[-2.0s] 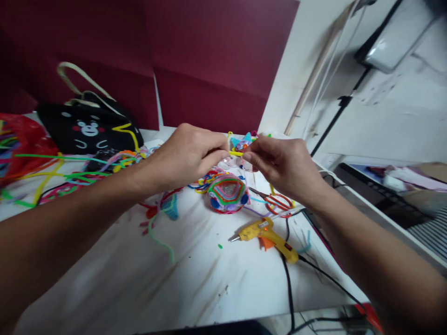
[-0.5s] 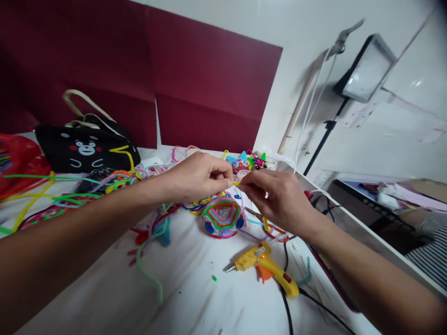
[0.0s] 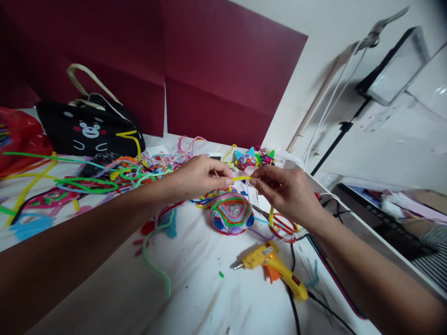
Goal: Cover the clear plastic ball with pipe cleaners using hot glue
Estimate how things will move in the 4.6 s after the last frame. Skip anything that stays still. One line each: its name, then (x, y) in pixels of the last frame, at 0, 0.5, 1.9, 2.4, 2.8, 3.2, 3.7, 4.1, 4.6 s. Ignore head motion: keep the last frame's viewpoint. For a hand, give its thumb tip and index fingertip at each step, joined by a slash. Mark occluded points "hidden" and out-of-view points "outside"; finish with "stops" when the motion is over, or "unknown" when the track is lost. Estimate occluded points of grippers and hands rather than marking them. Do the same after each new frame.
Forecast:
yellow pipe cleaner: (242, 179) (239, 195) (235, 200) (237, 200) (241, 205) (246, 209) (242, 205) stops
left hand: (232, 182)/(233, 186) (231, 192)/(237, 198) (224, 200)/(230, 206) (226, 200)/(234, 205) (227, 204)/(229, 211) (227, 204)/(226, 211) (223, 202)/(229, 208) stops
right hand: (253, 182)/(251, 183) (248, 196)/(246, 201) (243, 206)/(237, 207) (243, 207)/(241, 208) (247, 211)/(248, 212) (250, 217)/(252, 217) (245, 210)/(248, 210) (243, 210)/(249, 208) (247, 211)/(245, 211)

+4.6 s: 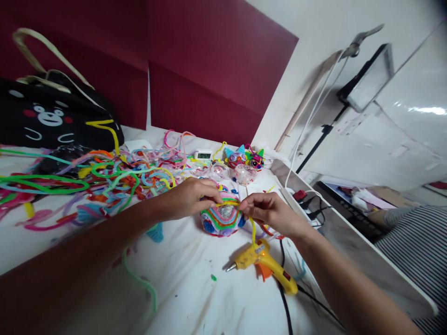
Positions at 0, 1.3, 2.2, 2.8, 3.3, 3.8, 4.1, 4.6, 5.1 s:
yellow pipe cleaner: (234, 203) (223, 209) (223, 210) (220, 213) (221, 211) (224, 208) stops
left hand: (216, 202)/(221, 206) (215, 203)/(221, 208) (215, 202)/(221, 208) (215, 204)/(222, 207) (211, 220)/(223, 207) (215, 201)/(222, 209) stops
right hand: (241, 211)/(239, 210) (235, 216)/(230, 212) (240, 209)/(230, 209) (235, 210)/(229, 212) (237, 207)/(232, 214) (233, 208)/(227, 211) (234, 210)/(224, 211) (235, 213)/(229, 218) (239, 213)/(228, 220)

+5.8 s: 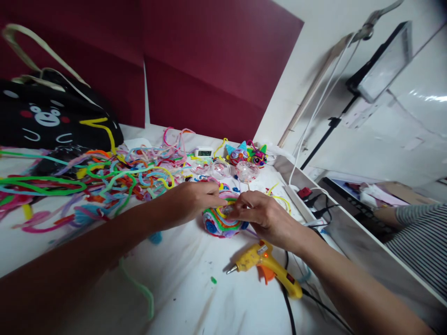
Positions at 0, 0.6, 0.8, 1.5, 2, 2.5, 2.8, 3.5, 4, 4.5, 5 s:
yellow pipe cleaner: (225, 208) (230, 201) (233, 198) (255, 218) (252, 258) (235, 283) (229, 287) (228, 309) (229, 316) (228, 316) (227, 327)
left hand: (213, 203)/(223, 210) (218, 200)/(232, 195) (216, 197)/(230, 190) (232, 231)/(227, 232) (234, 259)/(228, 267) (254, 266)/(246, 277) (253, 263)/(240, 274) (254, 276)/(238, 281) (254, 288)/(240, 279) (253, 289)/(238, 282) (252, 290)/(235, 291)
right hand: (241, 213)/(228, 222) (244, 215)/(238, 213) (241, 211)/(240, 201) (265, 232)/(257, 241) (256, 282)/(254, 290) (247, 284)/(239, 281) (243, 279)/(241, 270) (246, 287)/(246, 289) (257, 294)/(250, 290) (257, 293)/(249, 293) (254, 290)/(242, 286)

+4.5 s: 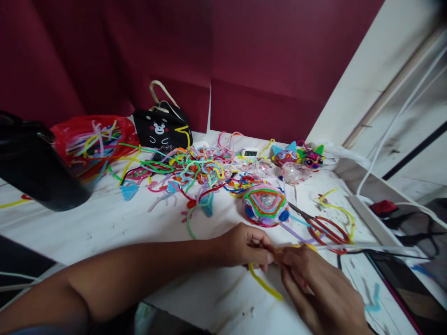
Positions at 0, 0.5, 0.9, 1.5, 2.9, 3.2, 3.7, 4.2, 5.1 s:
yellow pipe cleaner: (258, 277) (256, 283) (256, 287) (255, 285) (248, 273) (247, 271) (244, 267) (244, 264) (245, 256)
short green pipe cleaner: (114, 174) (114, 174) (114, 174) (114, 174) hidden (137, 144) (232, 175) (247, 191) (254, 193)
left hand: (284, 264)/(271, 261) (283, 263)/(267, 267) (280, 263)/(270, 270) (284, 269)/(269, 271) unknown
right hand: (289, 271)/(279, 266) (286, 270)/(274, 260) (285, 269)/(272, 262) (281, 272)/(272, 265) (295, 279)/(278, 273) (290, 279)/(275, 270) (277, 271)/(267, 271) (274, 270)/(266, 271) (278, 265)/(269, 262)

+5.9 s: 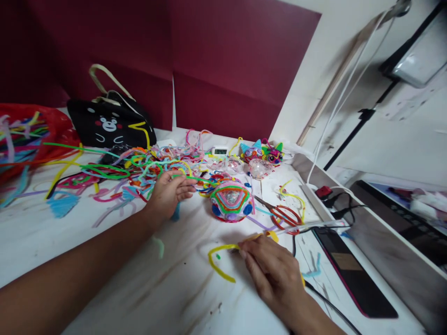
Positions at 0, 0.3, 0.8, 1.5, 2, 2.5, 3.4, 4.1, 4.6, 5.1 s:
yellow pipe cleaner: (213, 251) (221, 239) (227, 252) (242, 235) (240, 256) (295, 227) hidden hidden (431, 294) (431, 294)
yellow hot glue gun: (268, 240) (268, 240) (268, 240) (268, 240) (268, 240) (268, 240) (268, 246) (285, 223) (302, 193) (305, 231)
left hand: (187, 177)/(181, 171) (213, 200)/(213, 198) (234, 240)/(234, 250) (242, 242)/(234, 244) (244, 246)/(233, 246) (222, 213)/(220, 215) (226, 209)/(223, 182) (228, 211)/(226, 179) (234, 219)/(231, 183) (236, 222)/(234, 186)
right hand: (247, 257)/(240, 253) (253, 248)/(249, 240) (245, 247)/(239, 240) (261, 244)/(252, 234) (241, 267)/(238, 251) (287, 235)/(286, 235) (283, 256)/(281, 248) (304, 245)/(297, 243) (300, 218)/(313, 207) (290, 250)/(299, 238)

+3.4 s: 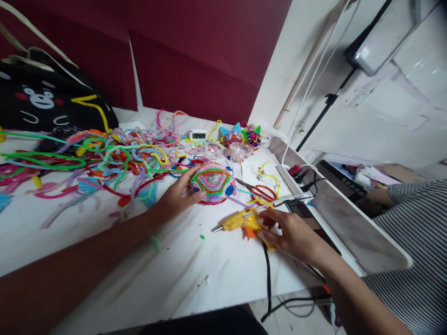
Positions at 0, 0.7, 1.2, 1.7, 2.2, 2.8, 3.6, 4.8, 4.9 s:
yellow hot glue gun: (248, 222) (262, 199) (277, 169) (279, 203) (265, 213) (255, 216) (250, 229) (235, 235) (235, 235)
thin bent yellow pipe cleaner: (271, 178) (271, 178) (271, 178) (271, 178) (271, 178) (271, 178) (271, 178) (266, 167) (264, 167)
left hand: (206, 193)/(202, 166) (209, 195)/(205, 164) (215, 202)/(210, 167) (217, 204)/(213, 170) (211, 196)/(214, 172) (210, 195)/(214, 173) (210, 191)/(212, 171) stops
right hand: (261, 229)/(259, 222) (278, 216)/(272, 215) (275, 192)/(286, 182) (266, 222)/(274, 211) (259, 229)/(263, 214) (254, 230)/(252, 215) (250, 249)/(250, 240) (257, 171)/(262, 172) (256, 169)/(260, 167)

